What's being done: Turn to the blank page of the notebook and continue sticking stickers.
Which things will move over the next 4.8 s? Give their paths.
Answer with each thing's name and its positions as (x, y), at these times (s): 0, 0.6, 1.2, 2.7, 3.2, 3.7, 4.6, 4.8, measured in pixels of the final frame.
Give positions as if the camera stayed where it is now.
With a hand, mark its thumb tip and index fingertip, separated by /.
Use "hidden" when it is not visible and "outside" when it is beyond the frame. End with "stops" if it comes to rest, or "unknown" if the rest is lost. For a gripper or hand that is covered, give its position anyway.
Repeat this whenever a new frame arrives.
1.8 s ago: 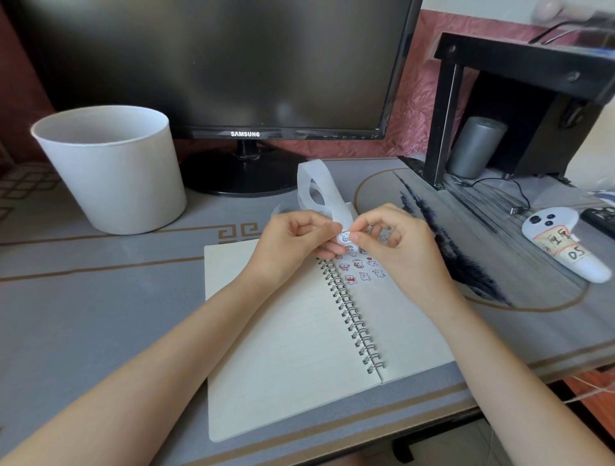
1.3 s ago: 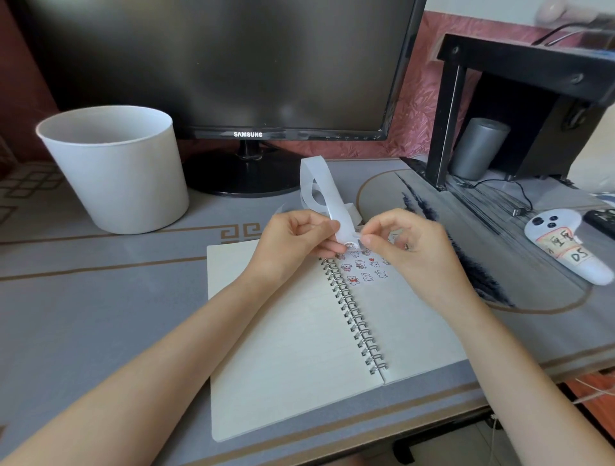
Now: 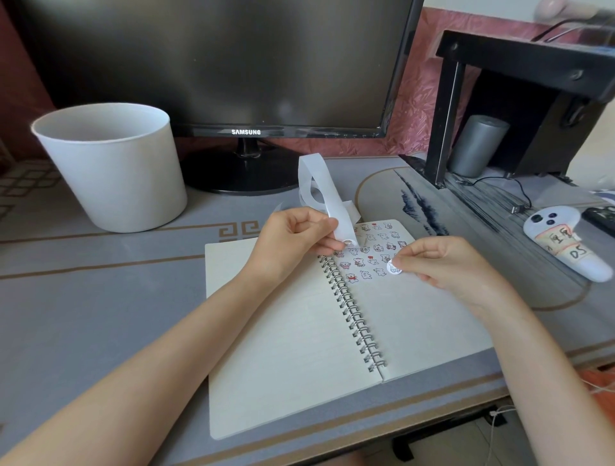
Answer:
round red cartoon sticker: hidden hidden hidden (348, 241) (346, 237) (348, 237) (344, 238) (360, 231)
right hand: (389, 262)/(392, 260) (389, 263)/(392, 262) (387, 267)/(392, 264) (392, 257)/(396, 253) (348, 236)/(352, 228) (353, 236)/(351, 230) (348, 236)/(350, 236) (365, 232)/(366, 230)

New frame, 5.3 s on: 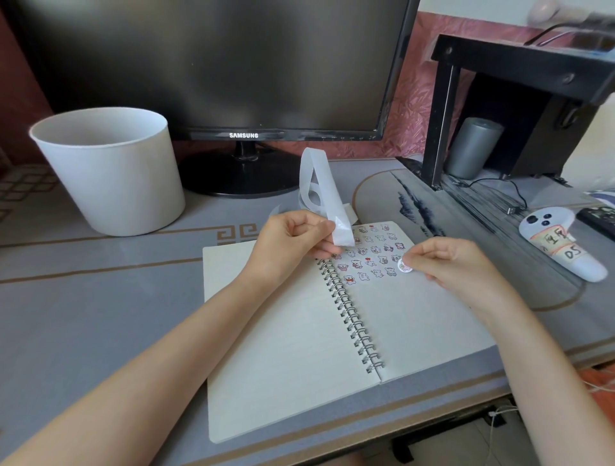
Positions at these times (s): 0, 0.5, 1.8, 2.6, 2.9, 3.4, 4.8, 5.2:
round cartoon sticker: hidden hidden hidden hidden hidden (345, 243) (343, 243) (396, 244)
right hand: (400, 259)/(402, 257) (400, 262)/(402, 260) (406, 261)/(410, 256) (395, 263)/(408, 254) (409, 261)/(409, 254) (350, 242)/(357, 229) (347, 243)/(351, 243) (395, 237)/(396, 236)

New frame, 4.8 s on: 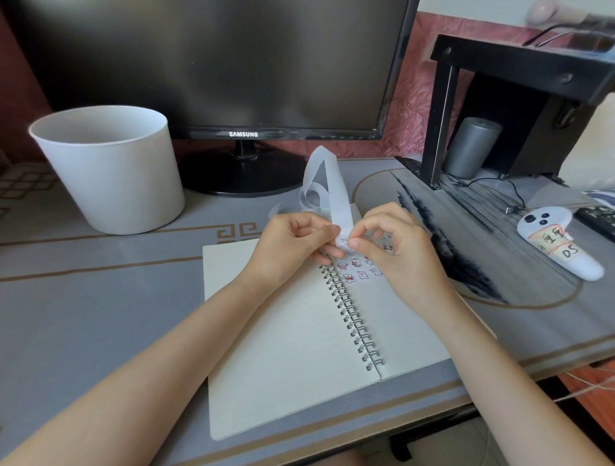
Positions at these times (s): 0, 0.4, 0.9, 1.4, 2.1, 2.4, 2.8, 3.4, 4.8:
white sticker backing strip: (334, 192) (336, 197) (335, 210) (335, 211) (335, 211) (335, 210) (335, 211) (335, 210) (334, 206)
round cartoon sticker: (343, 242) (396, 242) (416, 263) (415, 264) (415, 266) (415, 266) (415, 266) (415, 266) hidden
right hand: (347, 242)/(351, 242) (395, 236)/(395, 235) (415, 257)/(416, 258) (412, 259)/(414, 259) (408, 262)/(415, 261) (410, 260)/(419, 251) (420, 250)/(422, 250) (409, 256)/(418, 253) (350, 239)/(350, 233)

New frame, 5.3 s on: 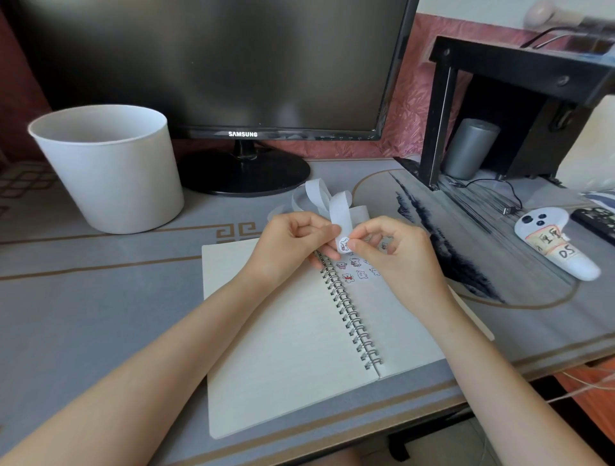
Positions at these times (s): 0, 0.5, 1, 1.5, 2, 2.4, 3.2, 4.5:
round cartoon sticker: (345, 245) (356, 269) (357, 288) stops
right hand: (348, 243)/(349, 242) (355, 266)/(358, 264) (354, 281)/(355, 281) (353, 285)/(357, 283) (350, 284)/(355, 283) (350, 284)/(356, 285) (351, 286)/(356, 288) (351, 287)/(364, 272)

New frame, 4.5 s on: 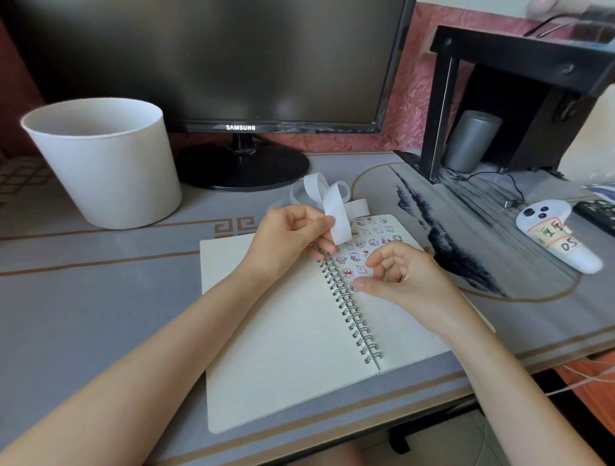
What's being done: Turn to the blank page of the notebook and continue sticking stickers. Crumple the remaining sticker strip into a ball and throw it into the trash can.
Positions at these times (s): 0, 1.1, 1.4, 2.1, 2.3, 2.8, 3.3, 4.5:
white sticker backing strip: (332, 205) (311, 205) (313, 206) (292, 209) (298, 221) (288, 220) (290, 214) (273, 198)
left hand: (330, 219)/(333, 232) (306, 216)/(303, 208) (298, 190)/(305, 176) (294, 198)/(292, 189) (287, 200)/(286, 192) (287, 210)/(280, 194) (295, 199)/(294, 190) (263, 178)/(278, 166)
right hand: (351, 282)/(364, 266) (317, 214)/(321, 210) (302, 194)/(304, 187) (295, 203)/(277, 195) (303, 204)/(294, 178) (308, 227)/(288, 205) (295, 215)/(300, 187) (281, 215)/(276, 188)

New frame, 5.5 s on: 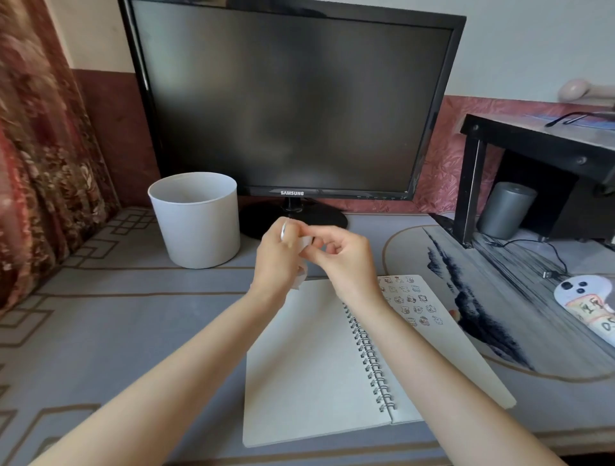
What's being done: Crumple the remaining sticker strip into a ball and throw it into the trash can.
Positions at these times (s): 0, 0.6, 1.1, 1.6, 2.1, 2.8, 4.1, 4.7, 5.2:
white sticker backing strip: (300, 252) (279, 263) (283, 262) (268, 263) (269, 256) (265, 247) (241, 251) (230, 232) (193, 155)
left hand: (292, 229)/(309, 229) (280, 214)/(293, 239) (276, 214)/(296, 241) (262, 234)/(268, 211) (264, 249)/(274, 230) (257, 238)/(270, 220) (240, 227)/(236, 205) (221, 225)/(222, 224) (162, 172)/(163, 164)
right hand: (299, 248)/(298, 228) (281, 259)/(275, 240) (285, 245)/(286, 244) (273, 272)/(274, 236) (275, 263)/(280, 249) (262, 259)/(259, 250) (233, 258)/(230, 243) (228, 228)/(221, 222) (194, 152)/(195, 140)

